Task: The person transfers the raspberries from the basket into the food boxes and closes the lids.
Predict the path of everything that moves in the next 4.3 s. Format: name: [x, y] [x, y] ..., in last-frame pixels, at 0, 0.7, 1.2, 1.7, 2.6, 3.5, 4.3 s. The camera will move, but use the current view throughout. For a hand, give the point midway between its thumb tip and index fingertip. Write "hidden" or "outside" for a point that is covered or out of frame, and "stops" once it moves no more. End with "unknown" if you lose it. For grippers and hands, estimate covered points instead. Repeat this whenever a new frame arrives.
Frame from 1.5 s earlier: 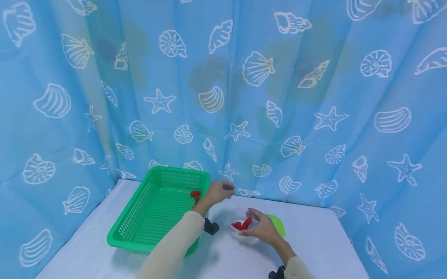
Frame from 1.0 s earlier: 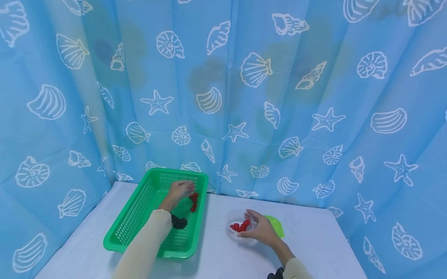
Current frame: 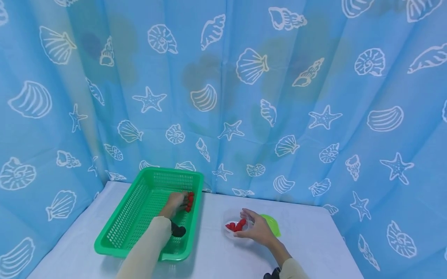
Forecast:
red raspberry: [190, 200] [190, 199] [186, 196] [187, 189] [219, 183] [242, 212] [240, 219]
left hand: [193, 192] [197, 198] [192, 194] [194, 187] [223, 181] [244, 210] [245, 211]

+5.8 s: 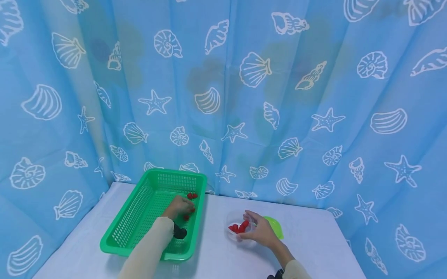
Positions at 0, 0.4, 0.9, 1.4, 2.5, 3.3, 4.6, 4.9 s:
red raspberry: [193, 210] [192, 209] [198, 188] [223, 187] [238, 217] hidden hidden hidden
left hand: [198, 203] [199, 202] [203, 184] [229, 185] [244, 213] [243, 204] [188, 186] [192, 190]

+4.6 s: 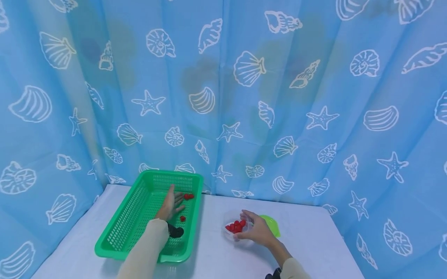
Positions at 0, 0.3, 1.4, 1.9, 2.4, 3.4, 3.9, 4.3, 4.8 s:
red raspberry: [186, 197] [189, 204] [189, 207] [190, 201] [195, 187] [229, 187] [238, 204] [240, 213] [241, 221]
left hand: [184, 187] [188, 191] [194, 204] [197, 199] [201, 185] [234, 186] [242, 202] [244, 210] [244, 218]

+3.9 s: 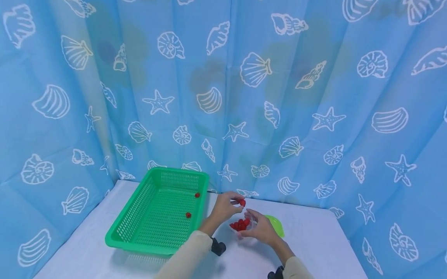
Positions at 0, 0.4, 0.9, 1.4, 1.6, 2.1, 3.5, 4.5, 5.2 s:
red raspberry: [242, 202] [244, 211] [245, 219] [243, 221] hidden hidden hidden hidden hidden
red raspberry: [189, 215] [189, 215] [189, 215] [189, 215] [189, 215] [189, 215] [188, 214] [206, 185] [232, 202]
left hand: [247, 201] [248, 209] [248, 216] [248, 215] [247, 208] [230, 186] [196, 209] [213, 182] [239, 200]

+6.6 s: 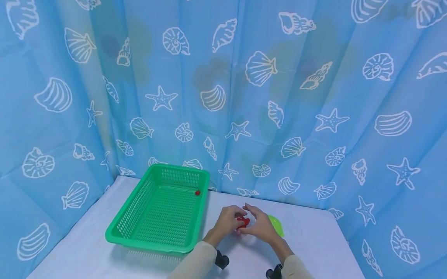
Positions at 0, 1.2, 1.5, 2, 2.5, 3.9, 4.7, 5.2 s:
red raspberry: [198, 193] [198, 193] [198, 193] [198, 193] [197, 192] [194, 198] [201, 182] [213, 177]
left hand: [248, 215] [196, 177] [195, 180] [198, 184] [199, 183] [202, 197] [209, 181] [220, 177]

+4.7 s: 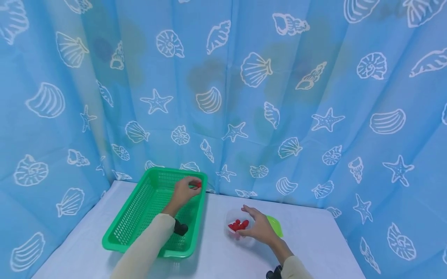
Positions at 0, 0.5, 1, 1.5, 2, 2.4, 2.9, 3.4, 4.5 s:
red raspberry: [198, 184] [211, 179] [224, 186] [234, 204] [236, 216] [237, 218] [238, 219] hidden hidden
left hand: [206, 183] [217, 179] [231, 184] [240, 203] [243, 214] [244, 216] [243, 218] [247, 209] [267, 217]
right hand: [242, 214] [241, 215] [242, 215] [242, 215] [241, 215] [241, 215] [241, 215] [252, 208] [286, 214]

